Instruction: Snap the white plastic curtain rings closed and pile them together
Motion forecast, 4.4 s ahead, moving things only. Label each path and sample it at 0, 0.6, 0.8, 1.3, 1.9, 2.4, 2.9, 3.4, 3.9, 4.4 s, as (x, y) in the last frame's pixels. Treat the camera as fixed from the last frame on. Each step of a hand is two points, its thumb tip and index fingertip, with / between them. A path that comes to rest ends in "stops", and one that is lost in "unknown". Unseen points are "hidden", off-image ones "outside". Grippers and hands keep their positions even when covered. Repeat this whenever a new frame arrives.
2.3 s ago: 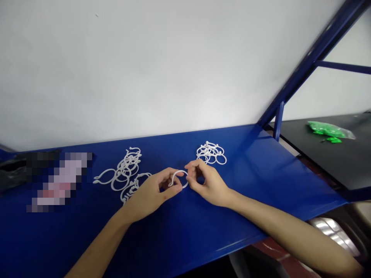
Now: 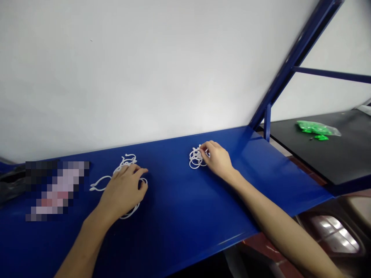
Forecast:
white plastic curtain ring: hidden (157, 176) (171, 183) (180, 180) (180, 175) (174, 179) (173, 183) (203, 149) hidden hidden
white plastic curtain ring: hidden (155, 179) (168, 185) (178, 184) hidden hidden (149, 177) (149, 177) (152, 181) (165, 181)
left hand: (145, 179)/(149, 171) (153, 171)/(154, 172) (166, 177)/(168, 179) (173, 180)/(175, 177) (171, 179)/(170, 177) (169, 174)/(167, 170) (170, 178)/(169, 179) (151, 175)/(152, 170) (151, 175)/(149, 176) (166, 174)/(165, 178)
right hand: (201, 150)/(201, 151) (197, 152)/(197, 150) (177, 184)/(175, 174) (181, 175)/(179, 176) (185, 171)/(180, 167) (177, 185)/(171, 174) (179, 184)/(176, 189) (201, 146)/(200, 144) (203, 145)/(202, 145) (174, 186)/(174, 175)

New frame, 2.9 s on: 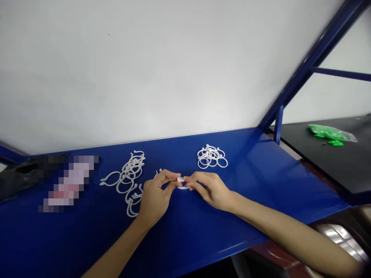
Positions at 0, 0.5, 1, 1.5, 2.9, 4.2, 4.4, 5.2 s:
white plastic curtain ring: (183, 183) (212, 150) hidden hidden hidden hidden hidden hidden
white plastic curtain ring: (159, 172) (159, 172) (163, 179) (181, 180) (225, 154) hidden hidden hidden
white plastic curtain ring: hidden hidden hidden hidden hidden (184, 185) (191, 176) hidden
left hand: (180, 178)/(179, 179) (160, 173)/(160, 168) (159, 173)/(157, 173) (176, 173)/(174, 177) (144, 168)/(143, 163) (180, 179)/(185, 179) (177, 173)/(179, 169) (142, 160)/(144, 154)
right hand: (191, 184)/(187, 189) (211, 147)/(209, 144) (212, 145)/(211, 146) (185, 186)/(184, 174) (223, 149)/(223, 152) (190, 187)/(187, 190) (194, 171)/(191, 172) (213, 146)/(211, 146)

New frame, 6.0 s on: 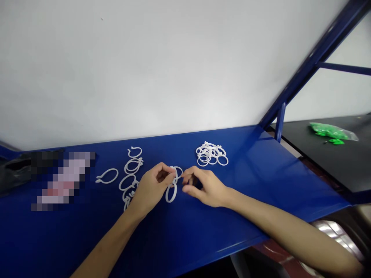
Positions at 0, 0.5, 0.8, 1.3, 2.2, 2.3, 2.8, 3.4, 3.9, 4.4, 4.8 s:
white plastic curtain ring: (171, 192) (174, 187) (184, 176) (185, 171) (196, 162) (209, 148) hidden hidden hidden hidden hidden
white plastic curtain ring: (172, 175) (172, 171) (168, 166) hidden hidden hidden hidden hidden (183, 173) (181, 182) (197, 162)
white plastic curtain ring: (176, 172) (177, 168) (175, 167) (163, 165) (163, 165) (163, 165) (163, 165) (168, 169) (168, 169) (167, 168) (173, 168)
left hand: (177, 172)/(174, 175) (174, 169)/(169, 172) (169, 164)/(163, 163) (179, 172)/(177, 174) (174, 173)/(173, 165) (165, 170)/(163, 163) (164, 168)/(166, 166) (168, 174)/(169, 175) (179, 174)/(182, 167) (174, 174)/(176, 182) (176, 175)/(177, 171)
right hand: (181, 191)/(183, 180) (175, 207)/(179, 184) (188, 179)/(183, 171) (191, 172)/(185, 165) (200, 156)/(197, 156) (210, 146)/(208, 145) (222, 141)/(220, 142) (216, 147)/(218, 149) (188, 183)/(187, 181) (189, 184)/(182, 184) (201, 159)/(195, 158)

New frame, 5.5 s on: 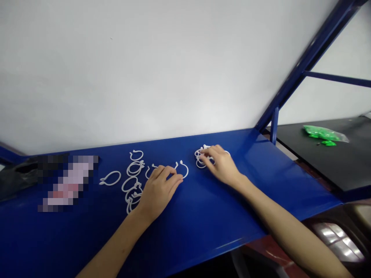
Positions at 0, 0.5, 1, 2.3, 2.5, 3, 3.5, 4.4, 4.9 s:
white plastic curtain ring: (182, 170) (184, 173) (182, 181) hidden hidden hidden hidden hidden hidden
white plastic curtain ring: (151, 171) (151, 171) (151, 171) (170, 167) (179, 170) (182, 172) (186, 172) stops
left hand: (180, 178)/(182, 176) (181, 177)/(178, 177) (178, 178)/(179, 183) (171, 170)/(169, 171) (177, 173)/(174, 175) (181, 176)/(179, 177) (178, 174)/(178, 174) (174, 179)/(176, 186) (177, 182)/(173, 185)
right hand: (201, 157)/(200, 154) (190, 175)/(186, 168) (188, 182)/(184, 184) (199, 159)/(196, 155) (186, 177)/(184, 170) (186, 174)/(187, 170) (192, 168)/(193, 167) stops

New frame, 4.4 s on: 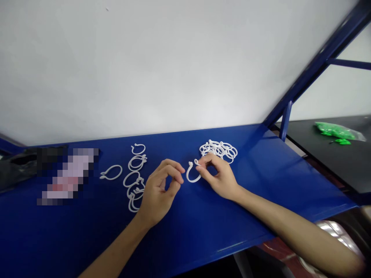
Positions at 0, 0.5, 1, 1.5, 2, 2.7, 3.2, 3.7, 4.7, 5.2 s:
white plastic curtain ring: (194, 172) (194, 171) (194, 172) (194, 174) (191, 179) (192, 173) (224, 139) (221, 139) (216, 139) (216, 139)
white plastic curtain ring: hidden hidden hidden hidden hidden hidden hidden (147, 161) (187, 175) (189, 172)
left hand: (179, 176)/(181, 184) (182, 179)/(178, 183) (185, 175)/(179, 175) (188, 173)/(186, 170) (189, 175)/(189, 181) (185, 171)/(187, 172) (144, 162)/(145, 157) (148, 160)/(148, 160) (185, 172)/(187, 173) (186, 173)/(185, 167)
right hand: (197, 167)/(198, 167) (198, 166)/(199, 165) (198, 167)/(199, 166) (197, 169)/(197, 169) (197, 176)/(192, 178) (195, 172)/(190, 170) (224, 138)/(224, 138) (222, 141)/(222, 141) (192, 183)/(189, 174) (195, 174)/(194, 171)

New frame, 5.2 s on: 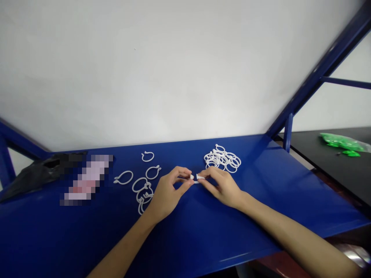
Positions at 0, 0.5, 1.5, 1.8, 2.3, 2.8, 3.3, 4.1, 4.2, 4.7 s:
white plastic curtain ring: (195, 179) (195, 185) (220, 155) hidden hidden hidden hidden hidden hidden hidden
white plastic curtain ring: (152, 172) (152, 172) hidden hidden (167, 170) (177, 170) (181, 175) (198, 184) (197, 185) (222, 156)
left hand: (192, 180)/(191, 174) (189, 183)/(191, 186) (164, 171)/(163, 163) (161, 172)/(163, 168) (165, 172)/(167, 170) (176, 172)/(177, 170) (178, 172)/(179, 169) (192, 181)/(189, 184) (192, 182)/(190, 187) (159, 163)/(155, 155)
right hand: (201, 181)/(199, 178) (201, 185)/(198, 189) (223, 154)/(218, 151) (223, 158)/(218, 154) (224, 156)/(217, 152) (222, 170)/(210, 154) (225, 164)/(212, 152) (199, 185)/(195, 184) (198, 189)/(194, 188) (218, 155)/(213, 153)

